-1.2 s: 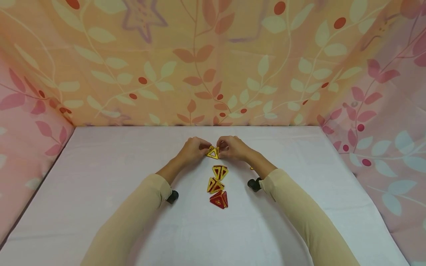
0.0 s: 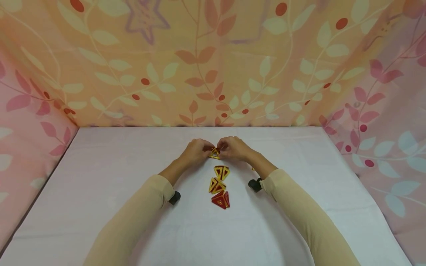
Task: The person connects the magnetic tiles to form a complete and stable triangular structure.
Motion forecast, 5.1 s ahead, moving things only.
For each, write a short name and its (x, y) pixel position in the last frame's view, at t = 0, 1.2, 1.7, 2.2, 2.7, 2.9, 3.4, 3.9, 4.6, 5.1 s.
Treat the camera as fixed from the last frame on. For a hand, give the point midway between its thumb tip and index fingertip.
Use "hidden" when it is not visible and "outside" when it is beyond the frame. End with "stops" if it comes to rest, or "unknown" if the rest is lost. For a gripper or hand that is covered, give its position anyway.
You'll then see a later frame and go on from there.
yellow triangular magnetic tile: hidden hidden hidden hidden (257, 168) (257, 168) (257, 166) (258, 166) (250, 163) (242, 161)
right hand: (217, 154) (217, 152) (218, 152) (220, 151) (224, 151) (232, 152) (254, 161) (259, 165) (253, 163) (245, 161)

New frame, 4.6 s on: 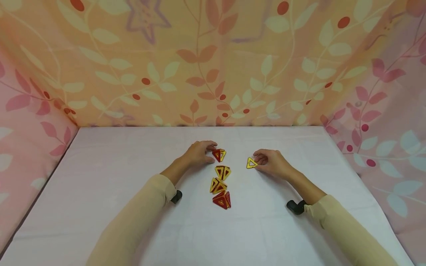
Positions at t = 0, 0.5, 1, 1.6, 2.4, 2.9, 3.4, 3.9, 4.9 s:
yellow triangular magnetic tile: (251, 163) (243, 160) (235, 159) (230, 158) (227, 157) (227, 156) (226, 156) (226, 155) (223, 154)
right hand: (254, 163) (246, 160) (237, 159) (232, 158) (230, 157) (230, 156) (229, 156) (228, 154) (222, 153)

